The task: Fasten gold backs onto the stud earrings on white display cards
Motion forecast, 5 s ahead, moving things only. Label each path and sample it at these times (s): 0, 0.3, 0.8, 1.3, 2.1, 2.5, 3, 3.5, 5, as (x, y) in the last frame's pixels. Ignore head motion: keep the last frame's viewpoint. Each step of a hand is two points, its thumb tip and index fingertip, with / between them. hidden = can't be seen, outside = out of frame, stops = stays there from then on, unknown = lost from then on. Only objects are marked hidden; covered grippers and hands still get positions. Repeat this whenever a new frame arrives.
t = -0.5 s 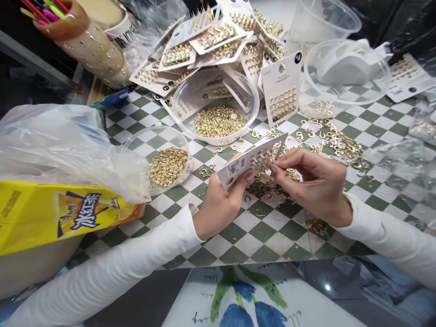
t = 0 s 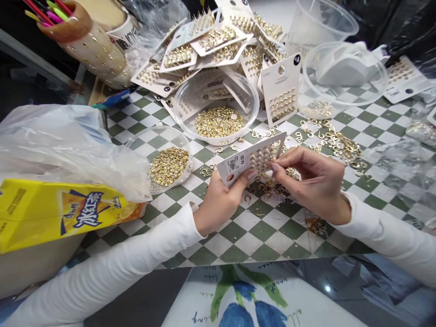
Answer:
left hand: (260, 168)/(260, 149) (260, 171)/(262, 156) (257, 167)/(253, 147) (258, 167)/(253, 148) (262, 170)/(266, 158) (259, 168)/(258, 152) (260, 170)/(260, 160) (262, 167)/(258, 156) (256, 170)/(255, 152)
right hand: (273, 171)/(277, 170) (274, 172)/(279, 174) (274, 172)/(281, 177) stops

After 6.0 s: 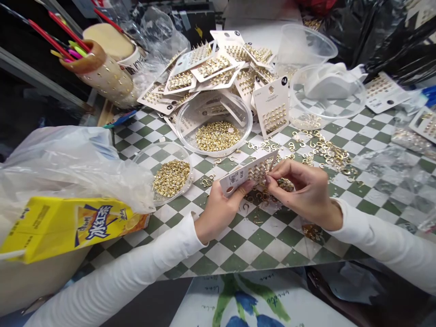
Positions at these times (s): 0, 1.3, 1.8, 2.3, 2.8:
white earring display card: (249, 174) (248, 173) (249, 173) (242, 168) (243, 169)
left hand: (255, 180)/(255, 167) (255, 180)/(252, 164) (256, 181)/(253, 165) (251, 175)/(245, 161) (251, 177)/(242, 162)
right hand: (269, 182)/(276, 185) (268, 182)/(276, 184) (268, 181)/(274, 186) (269, 179)/(268, 174) (269, 177)/(268, 173)

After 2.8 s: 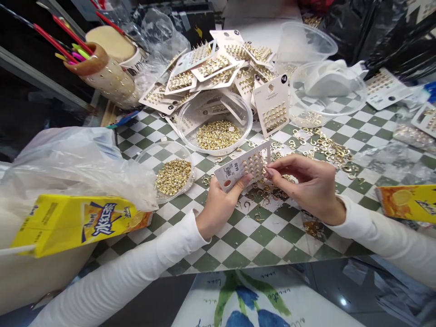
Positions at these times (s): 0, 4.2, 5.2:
right hand: (269, 174)/(269, 170) (310, 192)/(324, 175) (266, 170)/(259, 172)

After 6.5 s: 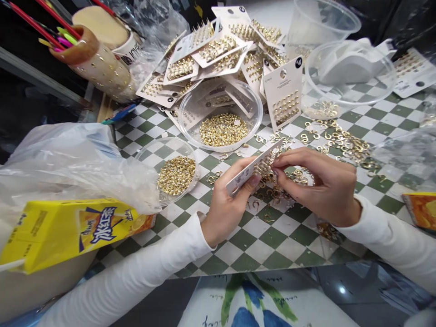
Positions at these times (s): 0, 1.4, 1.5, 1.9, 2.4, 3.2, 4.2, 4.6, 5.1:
white earring display card: (253, 167) (259, 171) (254, 169) (242, 161) (241, 161) (242, 161) (255, 168) (264, 177) (265, 178)
left hand: (261, 178)/(268, 155) (265, 181)/(270, 162) (262, 180)/(264, 160) (253, 172)/(251, 157) (254, 172)/(251, 160) (254, 170)/(249, 161) (259, 177)/(267, 164) (257, 183)/(277, 168) (257, 185)/(275, 167)
right hand: (281, 171)/(276, 170) (283, 172)/(276, 172) (283, 172)/(277, 170) (283, 183)/(280, 188) (280, 196)/(276, 199) (285, 207)/(287, 212) (283, 174)/(291, 171) (282, 175)/(305, 183) (283, 176)/(309, 187)

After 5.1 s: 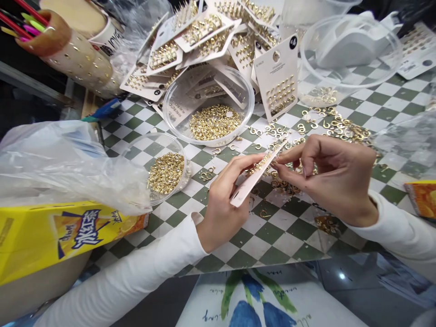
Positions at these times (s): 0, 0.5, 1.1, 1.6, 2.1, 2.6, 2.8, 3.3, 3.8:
white earring display card: (258, 173) (265, 180) (247, 158) (248, 161) (247, 160) (248, 160) (247, 160) (248, 160) (282, 97)
left hand: (251, 180)/(269, 159) (267, 188)/(278, 163) (256, 169)/(249, 147) (257, 168)/(254, 144) (256, 167)/(248, 146) (256, 169)/(245, 149) (256, 170)/(244, 149) (258, 170)/(248, 143) (245, 169)/(263, 158)
right hand: (278, 169)/(305, 180) (277, 175)/(308, 184) (279, 164)/(272, 163) (280, 169)/(276, 162) (282, 168)/(282, 161) (281, 168)/(280, 165) (280, 168)/(278, 167) (287, 156)/(287, 137) (321, 103)/(314, 105)

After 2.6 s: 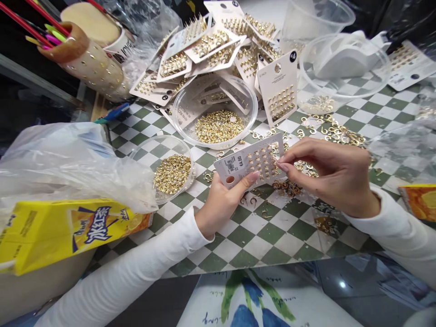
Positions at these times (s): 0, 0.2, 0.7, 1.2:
white earring display card: (251, 163) (250, 163) (252, 162) (284, 105)
left hand: (259, 171)/(248, 152) (259, 171)/(246, 152) (261, 171)/(251, 146) (249, 170)/(266, 160)
right hand: (282, 170)/(281, 167) (281, 170)/(280, 169) (288, 159)/(288, 141) (319, 112)/(313, 113)

